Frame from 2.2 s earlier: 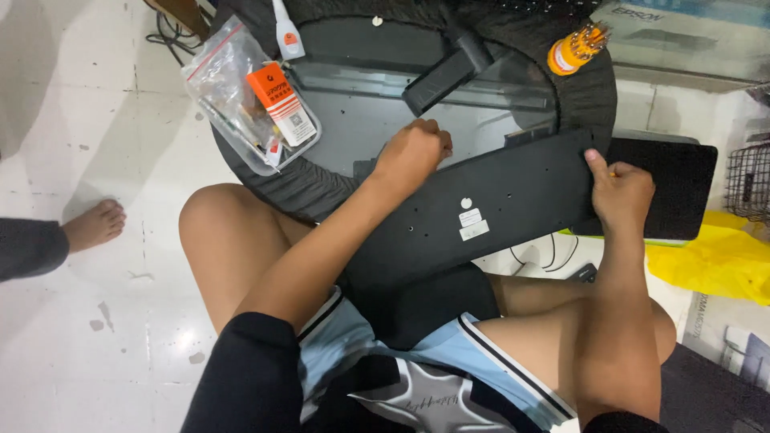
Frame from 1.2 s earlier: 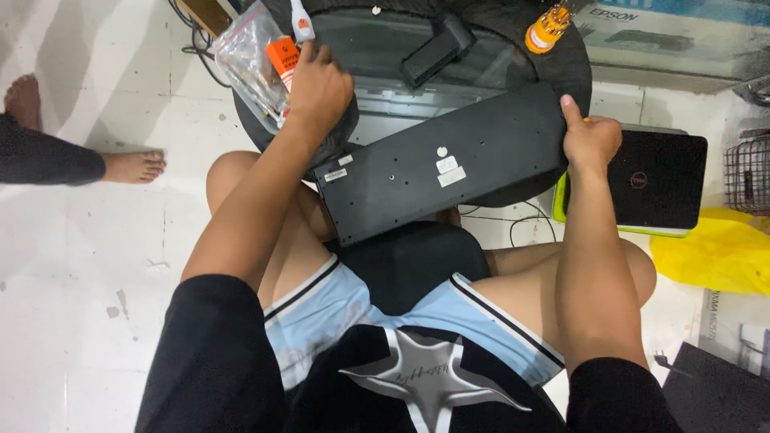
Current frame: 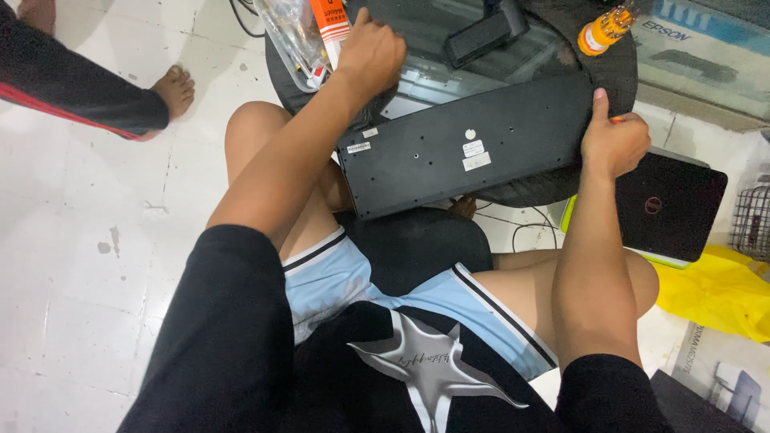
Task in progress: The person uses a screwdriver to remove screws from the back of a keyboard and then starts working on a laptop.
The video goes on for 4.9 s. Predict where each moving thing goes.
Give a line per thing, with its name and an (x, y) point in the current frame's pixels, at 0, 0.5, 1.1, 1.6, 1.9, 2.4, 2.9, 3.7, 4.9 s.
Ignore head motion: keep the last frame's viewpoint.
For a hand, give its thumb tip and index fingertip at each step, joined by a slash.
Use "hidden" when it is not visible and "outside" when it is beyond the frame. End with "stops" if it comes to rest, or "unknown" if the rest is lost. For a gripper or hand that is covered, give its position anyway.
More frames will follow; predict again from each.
black keyboard with white stickers: (469, 147) (471, 137) (455, 155) (455, 155) (455, 155) (459, 153) (452, 153) (456, 146) (456, 145)
orange and red screwdriver: (617, 120) (607, 112) (427, 210) (399, 221) (403, 198) (422, 195) (416, 181) (446, 192) (451, 166)
left hand: (391, 59)/(383, 66) (331, 163)/(327, 148) (386, 207)/(381, 180) (368, 209)/(361, 185) (345, 202)/(339, 192) (366, 209)/(356, 198) (359, 208)/(353, 196) (365, 215)/(362, 194) (388, 193)/(386, 194)
right hand: (601, 91)/(608, 125) (594, 91)/(629, 108) (397, 202)/(391, 196) (371, 211)/(365, 210) (380, 198)/(377, 194) (403, 197)/(398, 195) (397, 184)/(393, 181) (429, 198)/(425, 193) (433, 166)/(430, 162)

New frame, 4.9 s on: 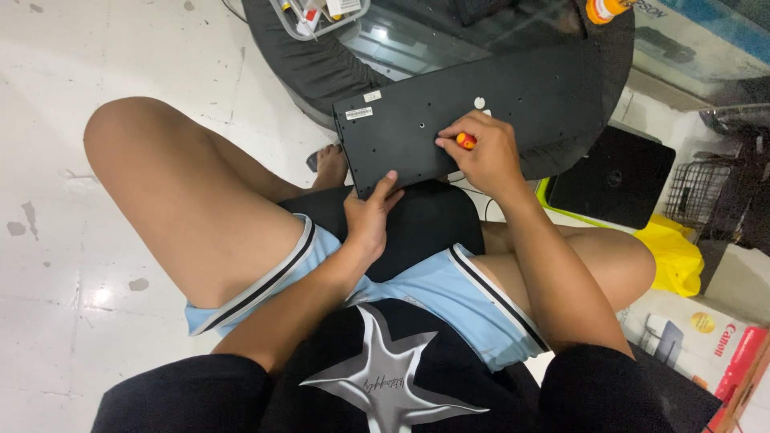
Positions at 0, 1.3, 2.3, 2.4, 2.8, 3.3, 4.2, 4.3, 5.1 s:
orange and red screwdriver: (464, 141) (399, 143) (393, 159) (392, 155) (396, 155) (390, 163) (406, 133) (399, 131) (394, 134)
left hand: (394, 168)/(385, 169) (370, 148)/(354, 146) stops
right hand: (443, 140)/(442, 135) (382, 152)/(379, 145) (379, 160)/(374, 158) (381, 158)/(378, 156) (385, 155)/(382, 151) (384, 161)/(387, 162) (411, 121)/(410, 104) (405, 124)/(404, 105) (400, 126)/(397, 109)

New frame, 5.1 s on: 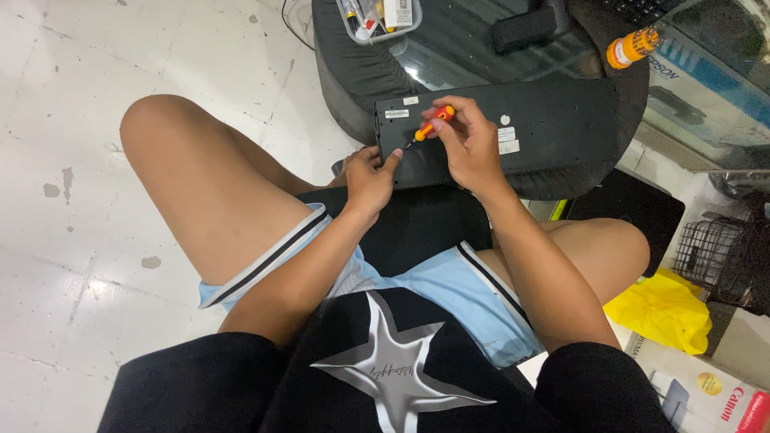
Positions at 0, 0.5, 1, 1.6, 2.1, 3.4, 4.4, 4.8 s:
orange and red screwdriver: (430, 125) (417, 137) (422, 133) (415, 140) stops
right hand: (436, 118)/(436, 103) (414, 135)/(412, 116) (422, 124)/(430, 113) (419, 134)/(415, 131) (420, 138)/(415, 132) (419, 138)/(431, 133) (414, 135)/(419, 128) (412, 140)/(430, 134)

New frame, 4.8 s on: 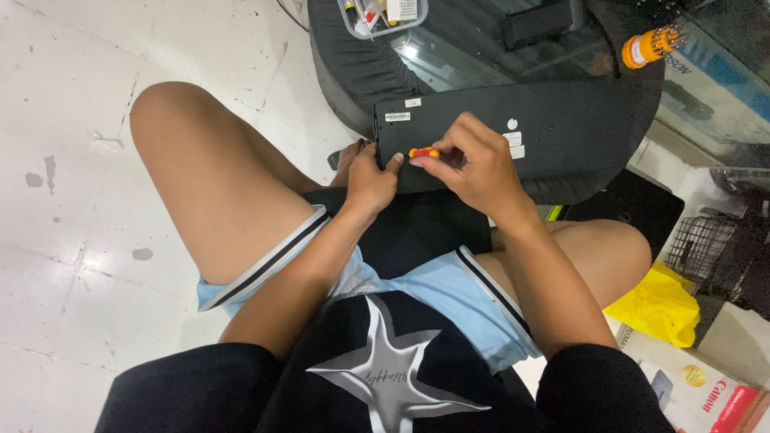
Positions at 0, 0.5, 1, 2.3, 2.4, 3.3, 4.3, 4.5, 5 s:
black keyboard with white stickers: (505, 136) (507, 140) (517, 143) (506, 139) (504, 139) (546, 140) (517, 79) (521, 107) (510, 154)
orange and red screwdriver: (422, 153) (565, 110) (561, 177) (507, 188) (506, 189) hidden hidden hidden hidden
left hand: (400, 152)/(384, 145) (409, 152)/(398, 148) (428, 172)/(393, 148) (445, 184)/(438, 184) (445, 185)/(438, 185) (477, 178)/(469, 171) (397, 116)/(383, 102) (411, 140)/(396, 120) (353, 132)/(354, 123)
right hand: (418, 156)/(437, 150) (607, 102)/(611, 96) (571, 147)/(566, 141) (507, 190)/(519, 186) (500, 189)/(520, 185) (531, 166)/(527, 152) (516, 25)/outside (562, 111)/(567, 61) (486, 195)/(493, 188)

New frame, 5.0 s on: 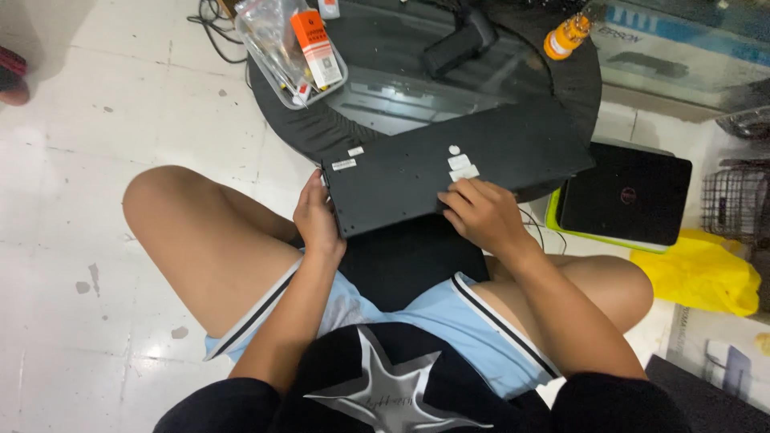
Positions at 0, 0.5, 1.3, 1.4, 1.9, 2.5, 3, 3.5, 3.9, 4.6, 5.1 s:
black keyboard with white stickers: (457, 166) (449, 161) (447, 160) (448, 160) (446, 162) (437, 161) (455, 162) (601, 246) (769, 333) (595, 317) (570, 318)
orange and red screwdriver: hidden hidden hidden hidden hidden hidden (619, 184) outside outside hidden hidden
left hand: (314, 184)/(316, 175) (319, 179)/(327, 177) (319, 173)/(329, 174) (319, 173)/(328, 175) (345, 172)/(339, 182) (321, 170)/(336, 182) (323, 166)/(339, 167) (444, 205)/(450, 195) (433, 229)/(427, 216) (426, 214)/(406, 208) (419, 208)/(405, 207)
right hand: (446, 208)/(447, 201) (430, 215)/(427, 189) (425, 213)/(429, 214) (425, 211)/(428, 211) (434, 208)/(435, 197) (566, 146)/(575, 142) (579, 177)/(597, 166) (749, 331)/(766, 346) outside (570, 330)/(572, 322) (512, 340)/(522, 336)

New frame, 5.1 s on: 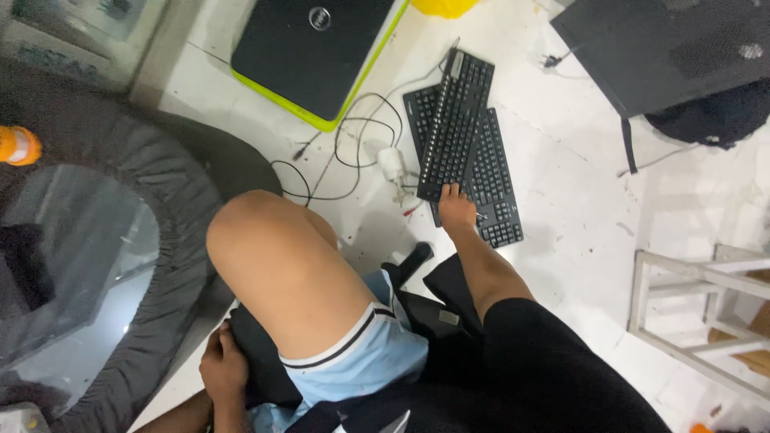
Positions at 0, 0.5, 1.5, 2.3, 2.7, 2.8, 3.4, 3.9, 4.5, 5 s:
black Dell laptop: (315, 30) (315, 30) (315, 30) (315, 30) (315, 30) (315, 30) (315, 30) (315, 30) (315, 30) (299, 15)
left hand: (221, 327)/(228, 325) (227, 322)/(232, 324) (240, 316)/(229, 310) (245, 310)/(238, 301) (244, 313)/(234, 301) (242, 312)/(234, 301) (250, 303)/(241, 299) (239, 310)/(234, 303) (241, 311)/(230, 303) (229, 317)/(224, 304)
right hand: (448, 203)/(449, 191) (403, 248)/(408, 250) (394, 281)/(394, 278) (372, 285)/(386, 279) (383, 281)/(385, 277) (381, 282)/(382, 277) (394, 281)/(384, 279) (398, 274)/(401, 275) (337, 162)/(343, 170) (304, 87)/(329, 110)

